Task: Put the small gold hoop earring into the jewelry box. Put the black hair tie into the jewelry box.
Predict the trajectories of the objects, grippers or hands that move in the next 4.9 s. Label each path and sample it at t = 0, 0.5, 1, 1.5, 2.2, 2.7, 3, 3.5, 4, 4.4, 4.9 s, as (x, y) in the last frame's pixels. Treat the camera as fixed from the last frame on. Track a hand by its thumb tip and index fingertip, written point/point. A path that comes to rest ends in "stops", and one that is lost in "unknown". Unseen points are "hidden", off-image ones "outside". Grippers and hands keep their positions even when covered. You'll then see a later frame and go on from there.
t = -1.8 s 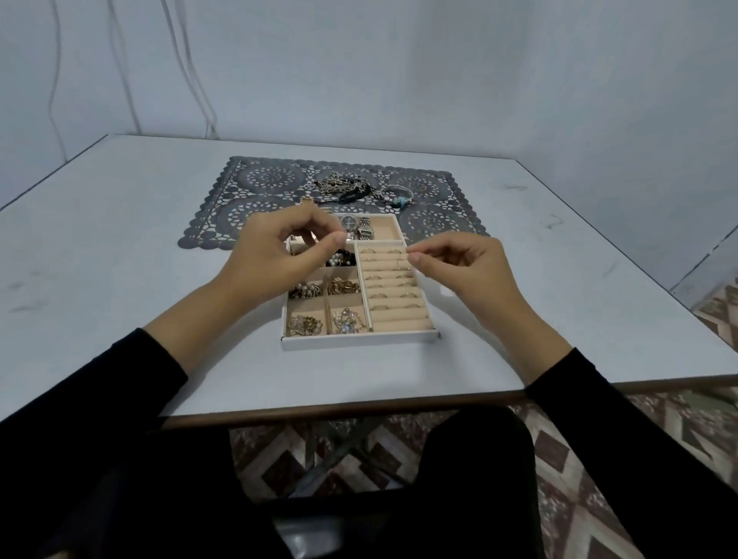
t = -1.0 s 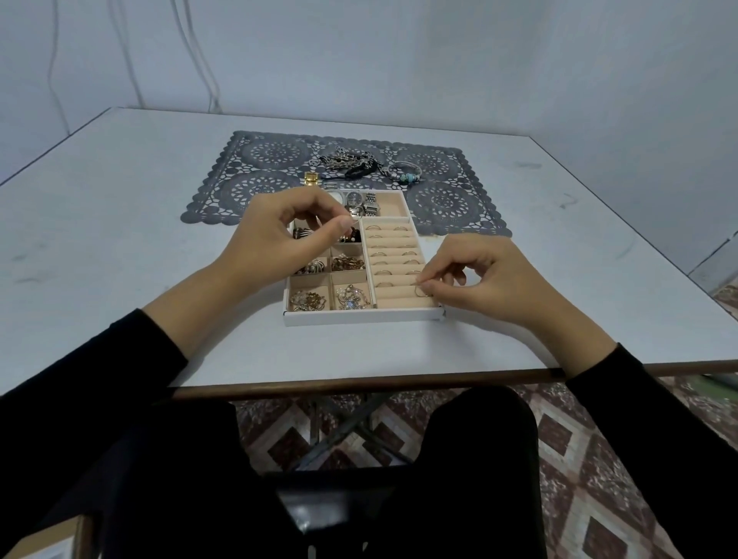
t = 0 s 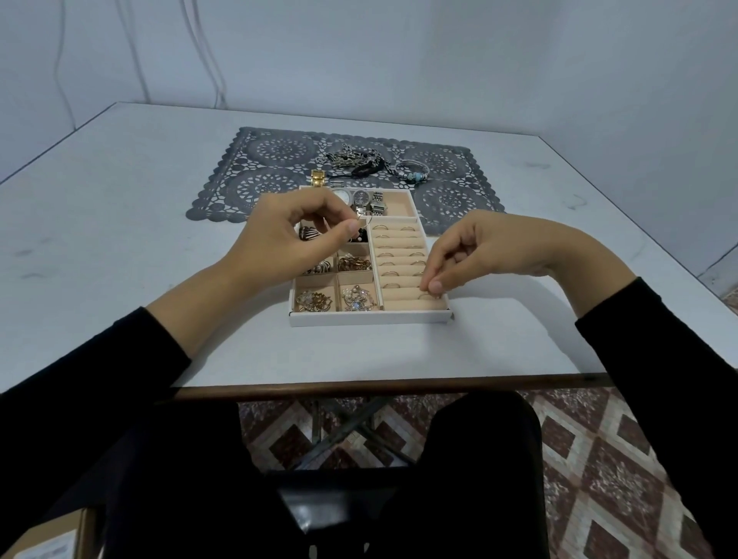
small gold hoop: (364, 221) (366, 226) (379, 251) (396, 293) (391, 299) (391, 300) (391, 301) (390, 303) (393, 312) hidden hidden
left hand: (357, 226)/(356, 226) (357, 226)/(357, 228) (377, 246)/(376, 244) (397, 278)/(394, 282) (399, 294)/(403, 285) (403, 289)/(407, 288) (399, 290)/(406, 287) (403, 295)/(406, 291) (307, 145)/(312, 150) (311, 165)/(317, 157) (345, 166)/(350, 155)
right hand: (434, 293)/(424, 286) (431, 284)/(419, 275) (449, 217)/(449, 198) (442, 236)/(443, 231) (442, 235)/(441, 223) (442, 235)/(441, 225) (442, 236)/(441, 224) (442, 236)/(442, 227) (449, 192)/(446, 189) (411, 178)/(413, 164) (406, 170)/(404, 168)

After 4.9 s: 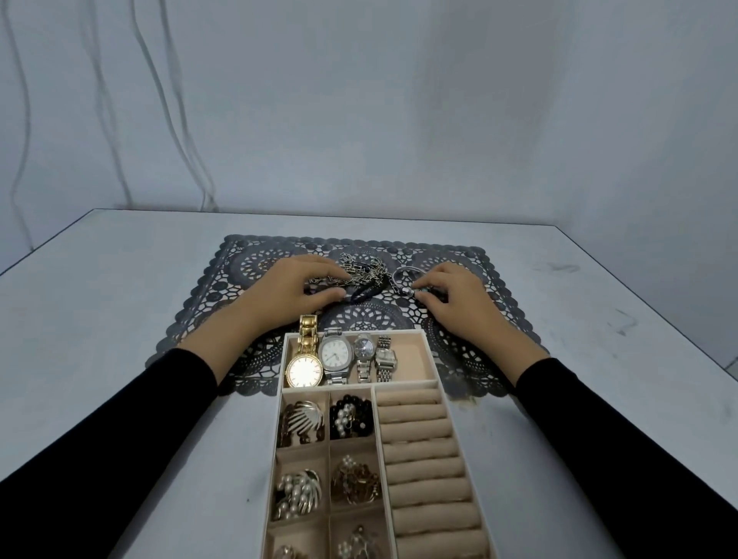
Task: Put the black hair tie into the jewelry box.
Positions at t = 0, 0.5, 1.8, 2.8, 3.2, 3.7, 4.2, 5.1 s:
silver bangle with blue bead: (407, 280) (413, 279) (418, 267) (427, 251) (417, 291) (400, 333) (402, 351) (397, 353)
black cord hair tie: (364, 293) (371, 286) (355, 267) (334, 251) (319, 279) (318, 293) (323, 295) (327, 302)
left hand: (343, 293)/(349, 277) (364, 298)/(365, 290) (345, 254)/(350, 254) (320, 242)/(325, 235) (299, 271)/(302, 260) (298, 284)/(300, 274) (300, 288)/(304, 277) (307, 294)/(310, 284)
right hand: (416, 290)/(413, 285) (421, 281)/(417, 281) (429, 260)/(426, 258) (450, 238)/(449, 230) (441, 274)/(440, 263) (419, 319)/(414, 308) (413, 332)/(409, 319) (400, 336)/(398, 324)

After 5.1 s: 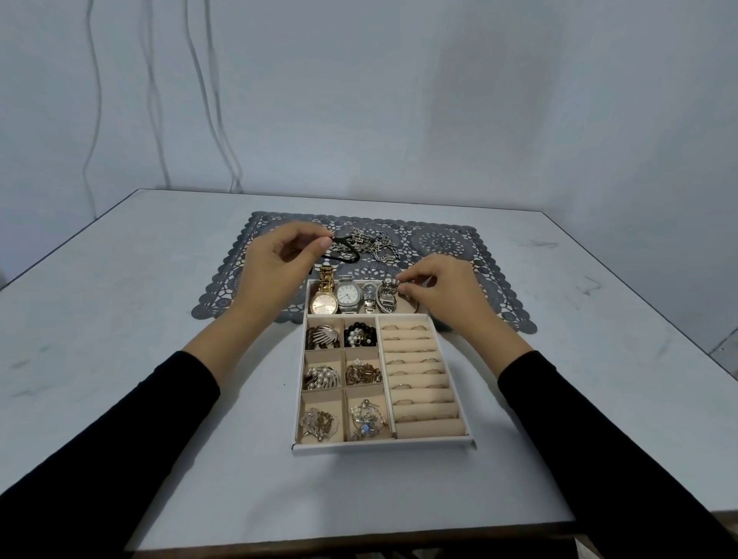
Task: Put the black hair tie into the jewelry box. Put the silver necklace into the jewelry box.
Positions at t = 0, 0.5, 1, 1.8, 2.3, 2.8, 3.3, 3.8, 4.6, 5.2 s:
black cord hair tie: (343, 250) (346, 254) (368, 281) (359, 301) (360, 303) (353, 304) stops
left hand: (328, 241)/(331, 233) (330, 245)/(334, 235) (356, 271)/(362, 266) (338, 306)/(346, 298) (337, 306)/(347, 298) (325, 269)/(330, 262) (316, 255)/(324, 243) (345, 240)/(351, 229) (327, 234)/(330, 234) (331, 234)/(335, 231)
right hand: (399, 284)/(398, 275) (433, 277)/(430, 263) (440, 298)/(439, 285) (441, 298)/(440, 292) (441, 298)/(442, 294) (447, 284)/(447, 274) (418, 261)/(418, 247) (387, 234)/(385, 232) (398, 228)/(393, 230) (386, 227)/(384, 225)

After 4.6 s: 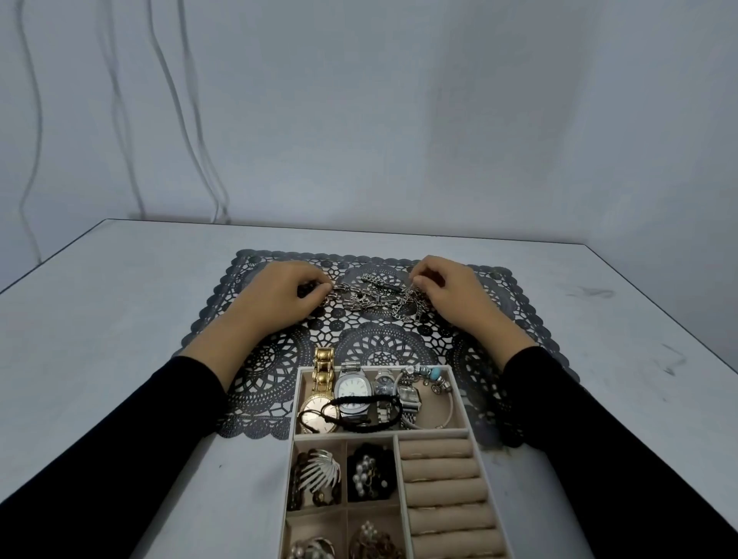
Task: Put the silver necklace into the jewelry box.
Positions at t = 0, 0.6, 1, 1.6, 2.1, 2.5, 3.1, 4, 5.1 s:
silver chain necklace with black pendant: (387, 292) (387, 292) (384, 289) (396, 269) (406, 249) (403, 238) (402, 217) (413, 345) outside
small jewelry piece with black stone: hidden hidden (345, 297) (345, 297) (344, 289) (348, 259) (331, 246) (300, 376) (281, 392)
left hand: (328, 286)/(331, 284) (333, 286)/(338, 280) (311, 279)/(322, 276) (347, 297)/(354, 291) (341, 283)/(341, 283) (342, 253)/(340, 256) (324, 238)/(327, 239) (294, 348)/(294, 348) (275, 364)/(274, 360)
right hand: (417, 277)/(411, 280) (403, 276)/(400, 273) (397, 284)/(395, 286) (401, 252)/(402, 251) (410, 230)/(413, 225) (408, 218)/(411, 211) (413, 197)/(415, 185) (441, 315)/(450, 311) outside

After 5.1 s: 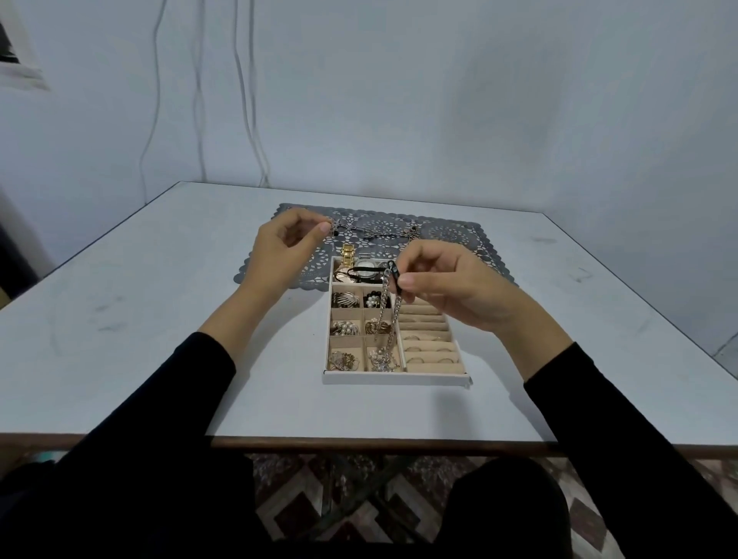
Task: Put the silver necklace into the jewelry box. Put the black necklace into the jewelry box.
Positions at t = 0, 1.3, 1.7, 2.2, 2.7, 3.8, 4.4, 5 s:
silver chain necklace with black pendant: (390, 309) (385, 357) stops
small jewelry piece with black stone: (334, 229) (338, 233) (339, 236) (341, 239) (344, 253) (343, 342) (345, 354) (343, 359)
left hand: (327, 226)/(327, 223) (331, 230)/(330, 226) (331, 231)/(332, 228) (334, 237)/(335, 233) (336, 249)/(338, 246) (340, 333)/(348, 332) (346, 353)/(360, 347) (313, 245)/(323, 236)
right hand: (399, 287)/(398, 278) (395, 334)/(382, 339) (382, 342)/(369, 346) (381, 345)/(369, 341) (453, 279)/(446, 274) (451, 303)/(445, 292) (452, 302)/(446, 289) (460, 272)/(456, 263)

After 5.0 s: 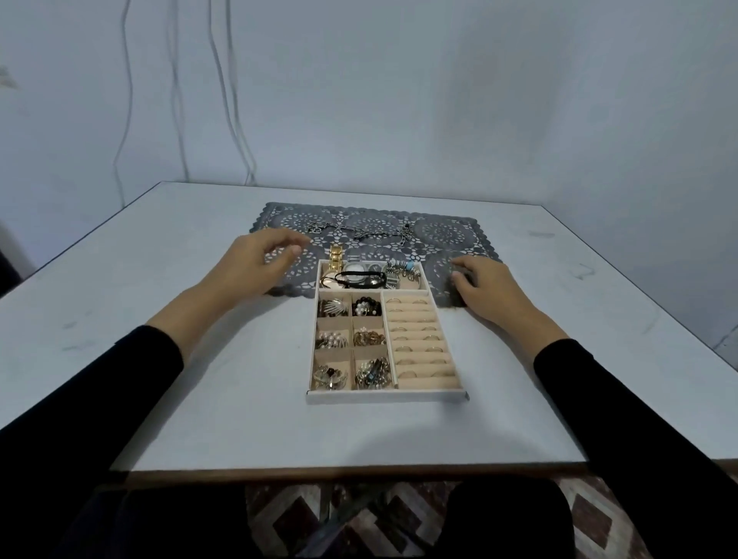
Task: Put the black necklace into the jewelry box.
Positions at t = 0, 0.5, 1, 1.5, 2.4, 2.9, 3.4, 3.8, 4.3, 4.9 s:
small jewelry piece with black bead: hidden hidden (408, 224) (417, 218) (421, 205) (421, 203) (417, 202) (417, 200) (417, 196) (374, 240)
small silver jewelry piece: hidden hidden hidden hidden (317, 223) (317, 223) (317, 226) (321, 220) (323, 217) (322, 247)
left hand: (298, 248)/(309, 239) (318, 240)/(317, 223) (316, 227)/(322, 223) (313, 225)/(311, 220) (314, 224)/(314, 223) (318, 226)/(313, 225) (314, 229)/(313, 226) (313, 221)/(317, 219) (318, 221)/(316, 216) (315, 251)/(314, 244)
right hand: (455, 272)/(452, 263) (418, 245)/(416, 236) (417, 225)/(406, 218) (423, 219)/(420, 221) (425, 207)/(423, 206) (425, 204)/(424, 204) (422, 205)/(420, 203) (422, 203)/(421, 200) (424, 198)/(420, 196) (385, 242)/(377, 237)

